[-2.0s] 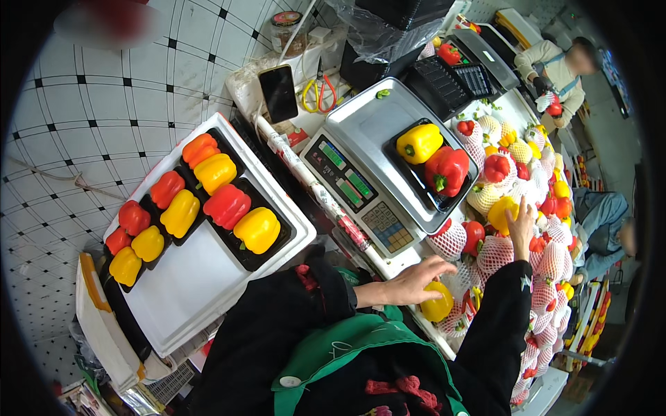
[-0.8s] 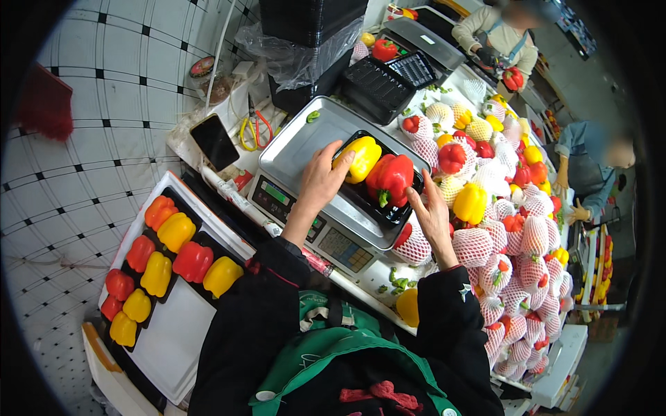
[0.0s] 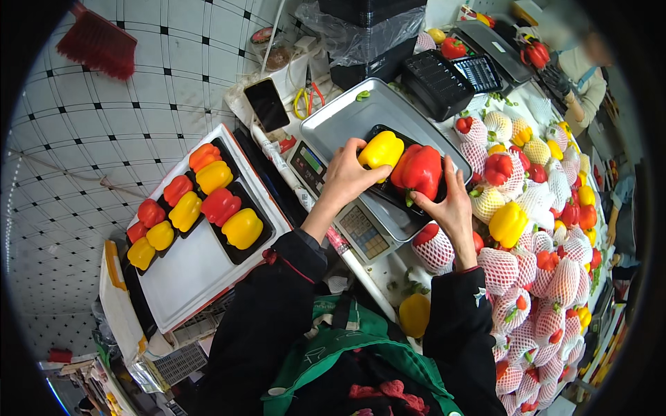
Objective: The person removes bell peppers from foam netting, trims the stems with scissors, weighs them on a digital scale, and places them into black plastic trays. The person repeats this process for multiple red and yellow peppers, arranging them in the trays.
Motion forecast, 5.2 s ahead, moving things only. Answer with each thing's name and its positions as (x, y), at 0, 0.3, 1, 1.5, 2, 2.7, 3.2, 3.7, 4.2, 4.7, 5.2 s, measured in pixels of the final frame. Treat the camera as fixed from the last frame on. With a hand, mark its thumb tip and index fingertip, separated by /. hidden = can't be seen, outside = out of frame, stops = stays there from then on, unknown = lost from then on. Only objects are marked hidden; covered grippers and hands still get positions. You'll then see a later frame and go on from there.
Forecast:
black plastic tray: (401, 177) (396, 177) (197, 272) (218, 252) (208, 252) (210, 254) (203, 262) (201, 251) (201, 251) hidden hidden
yellow bell pepper: (382, 152) (381, 149) (185, 265) (211, 232) (209, 230) (216, 224) (176, 224) (220, 258) (197, 262) hidden hidden
red bell pepper: (417, 172) (418, 167) (202, 273) (221, 256) (213, 256) (193, 233) stops
yellow and orange scissors: (464, 324) (464, 324) (464, 324) (464, 324) (464, 324) (464, 324) (464, 324) (464, 324) (464, 324) (457, 309) (470, 324)
left hand: (386, 169)/(363, 144) (388, 169)/(359, 143) (185, 280)/(176, 262) (204, 247)/(195, 229) (206, 245)/(195, 223) (213, 236)/(204, 225) (167, 232)/(169, 224) (219, 273)/(207, 250) (189, 300)/(194, 282) (312, 183)/(318, 157) outside
right hand: (413, 196)/(448, 155) (416, 188)/(441, 159) (222, 290)/(222, 267) (243, 278)/(246, 269) (230, 276)/(230, 257) (235, 273)/(237, 268) (227, 273)/(218, 261) (237, 261)/(229, 247) (381, 287)/(390, 275) (455, 310)/(465, 308) (466, 339)/(480, 331)

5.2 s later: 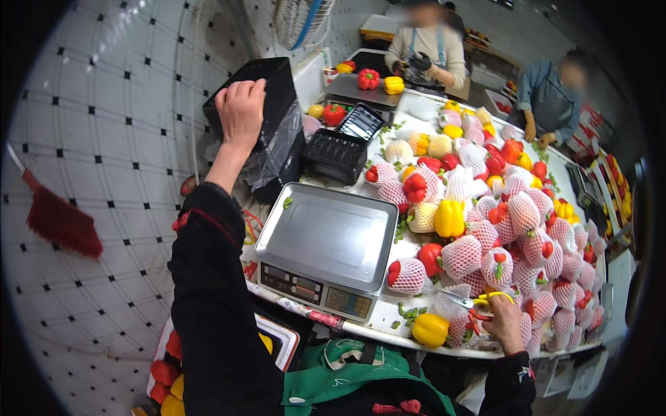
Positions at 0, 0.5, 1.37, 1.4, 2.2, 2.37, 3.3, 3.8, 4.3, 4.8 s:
yellow and orange scissors: (477, 306) (478, 316) (474, 311) (472, 309) (468, 309) (468, 310) (509, 320) (488, 313) (437, 343) (449, 335)
black plastic tray: (335, 155) (338, 153) (343, 147) (344, 151) (340, 228) stops
red bell pepper: (417, 187) (417, 187) (417, 187) (417, 187) (427, 184) (428, 184) (442, 294) (413, 302) (405, 308) (365, 271)
white foam net: (430, 185) (430, 185) (430, 185) (430, 185) (433, 187) (434, 186) (445, 294) (447, 294) (435, 292) (435, 292)
left hand: (266, 97)/(266, 88) (334, 168)/(334, 166) (336, 172)/(339, 167) (335, 181)/(338, 177) (423, 199)/(433, 177) (428, 200)/(437, 173) (432, 313)/(431, 269) (398, 302)/(402, 274) (393, 319)/(391, 279) (352, 266)/(353, 238)
right hand: (483, 317)/(489, 303) (468, 324)/(475, 325) (467, 321)/(475, 319) (467, 321)/(475, 318) (461, 321)/(472, 316) (460, 320)/(472, 315) (490, 315)/(496, 314) (473, 319)/(486, 313) (425, 355)/(433, 350) (435, 350)/(447, 348)

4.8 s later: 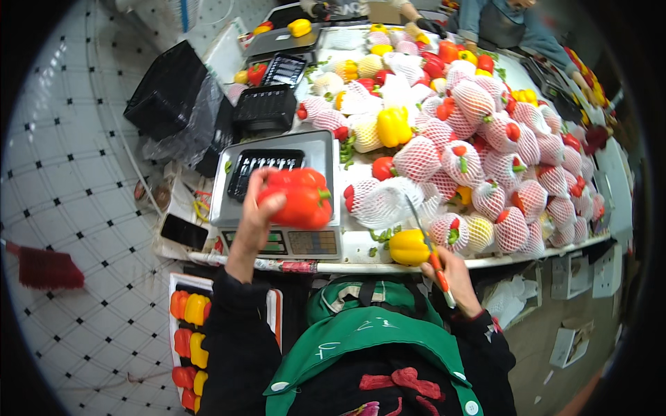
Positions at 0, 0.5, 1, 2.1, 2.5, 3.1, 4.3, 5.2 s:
large yellow bell pepper: (393, 126) (393, 126) (393, 126) (393, 120) (385, 137) (339, 165) (247, 167) (237, 170)
yellow and orange scissors: (429, 248) (465, 249) (474, 237) (461, 237) (458, 222) (446, 203) (427, 217) hidden
red bell pepper: (297, 199) (270, 176) (267, 170) stops
left hand: (283, 198)/(282, 172) (269, 163)/(269, 146) (393, 187)/(386, 158) (403, 128)/(375, 110) (361, 120)/(361, 116) (318, 154)/(311, 139) (385, 225)/(409, 221) (236, 175)/(223, 164)
right hand: (419, 268)/(434, 263) (468, 268)/(488, 244) (462, 256)/(477, 247) (449, 248)/(463, 242) (451, 237)/(466, 226) (450, 215)/(460, 195) (377, 211)/(367, 194) (352, 215)/(355, 178)

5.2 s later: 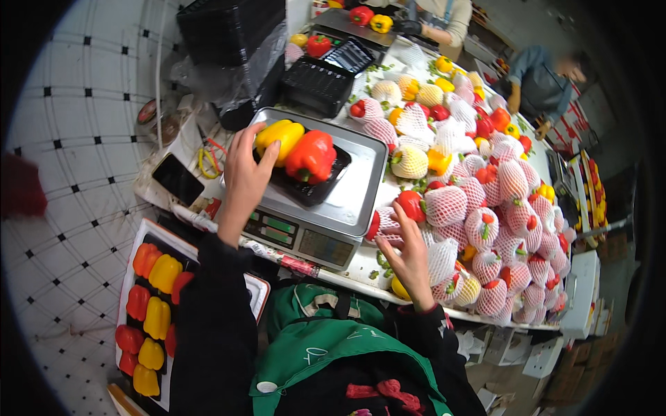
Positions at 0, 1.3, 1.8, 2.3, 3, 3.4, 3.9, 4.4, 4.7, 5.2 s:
large yellow bell pepper: (279, 140) (196, 395) (173, 373) stops
yellow and orange scissors: hidden hidden hidden hidden (447, 254) (440, 254) (471, 277) (449, 356) (429, 380) (389, 398)
black plastic tray: (304, 175) (214, 387) (197, 377) (186, 377) hidden hidden hidden hidden hidden hidden
red bell pepper: (310, 157) (219, 381) (202, 376) (192, 381) stops
white foam net: (441, 260) (441, 260) (441, 260) (441, 260) (437, 257) (411, 233) (427, 266) (447, 254) (482, 358) (433, 352)
white foam net: (441, 246) (441, 246) (441, 246) (441, 246) (441, 246) (441, 246) (441, 246) (450, 243) (483, 340) (440, 346)
left hand: (281, 147)/(268, 128) (199, 398)/(192, 393) (176, 373)/(169, 369) (165, 396)/(158, 388) (416, 283)/(426, 253) (396, 229)/(398, 219) (421, 270)/(428, 233) (439, 253)/(445, 245) (474, 350)/(477, 343) (430, 339)/(430, 339)
right hand: (381, 238)/(399, 205) (246, 374)/(220, 360) (232, 384)/(226, 378) (233, 380)/(230, 378) (442, 256)/(445, 256) (440, 259)/(439, 258) (468, 298)/(482, 287) (442, 354)/(448, 360) (424, 373)/(424, 377) (391, 392)/(391, 395)

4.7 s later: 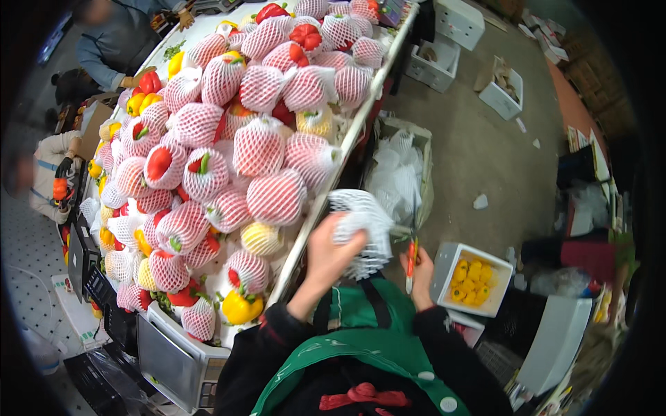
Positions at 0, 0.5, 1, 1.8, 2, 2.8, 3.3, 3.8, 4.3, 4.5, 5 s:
yellow and orange scissors: (413, 250) (430, 282) (433, 241) (238, 216) (215, 213) (201, 226) (173, 261) (161, 298) (217, 277) (209, 303) (214, 306)
white foam net: (364, 239) (398, 200) hidden hidden hidden hidden hidden hidden hidden hidden hidden
white foam net: (352, 206) (398, 181) hidden hidden hidden hidden hidden hidden hidden hidden hidden
orange-red bell pepper: (204, 171) (204, 171) (204, 171) (201, 214) (197, 225) (189, 267) (184, 301) (167, 334) (149, 365) (151, 352) (157, 341)
white foam net: (207, 177) (207, 177) (207, 177) (197, 214) (187, 228) (201, 296) (226, 321) (207, 333) (205, 287) stops
left hand: (357, 232)/(351, 219) (384, 197)/(384, 195) (403, 214)/(390, 187) (199, 231)/(175, 211) (186, 245)/(170, 239) (215, 329)/(186, 311) (206, 333)/(182, 308) (161, 359)/(166, 322) (150, 378)/(149, 352) (148, 372)/(148, 339) (150, 361)/(154, 330)
right hand: (399, 257)/(407, 254) (421, 283)/(426, 281) (419, 245)/(424, 243) (235, 239)/(235, 223) (209, 233)/(213, 218) (201, 241)/(197, 255) (179, 300)/(167, 273) (173, 321)/(157, 303) (208, 299)/(198, 261) (219, 326)/(201, 288) (216, 319)/(220, 300)

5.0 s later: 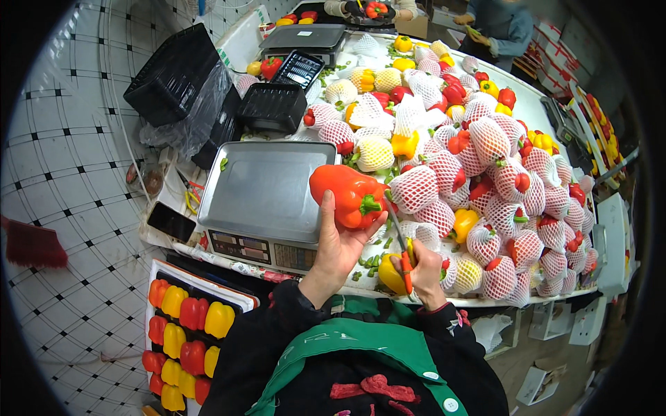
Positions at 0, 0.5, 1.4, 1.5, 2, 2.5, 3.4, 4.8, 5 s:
yellow and orange scissors: (404, 253) (442, 231) (477, 220) (479, 223) (477, 226) (471, 239) (467, 238) (450, 231) (422, 231)
orange-red bell pepper: (348, 196) (404, 238) (445, 226) (447, 229) (439, 234) (426, 251) (424, 244) (402, 226) (383, 224)
black plastic tray: (272, 108) (272, 108) (272, 108) (272, 108) (271, 107) (284, 119) (272, 109) (258, 171) (258, 171)
left hand: (327, 193)/(351, 184) (395, 254)/(377, 213) (246, 130)/(245, 121) (245, 115)/(245, 108) (253, 121)/(252, 119) (259, 127)/(259, 127) (255, 126)/(258, 122) (385, 249)/(376, 210) (379, 241)/(356, 200)
right hand: (390, 258)/(412, 257) (414, 258)/(418, 230) (464, 229)/(453, 208) (465, 235)/(455, 214) (463, 239)/(456, 219) (463, 245)/(461, 234) (459, 237)/(459, 225) (411, 244)/(428, 216) (395, 242)/(408, 218)

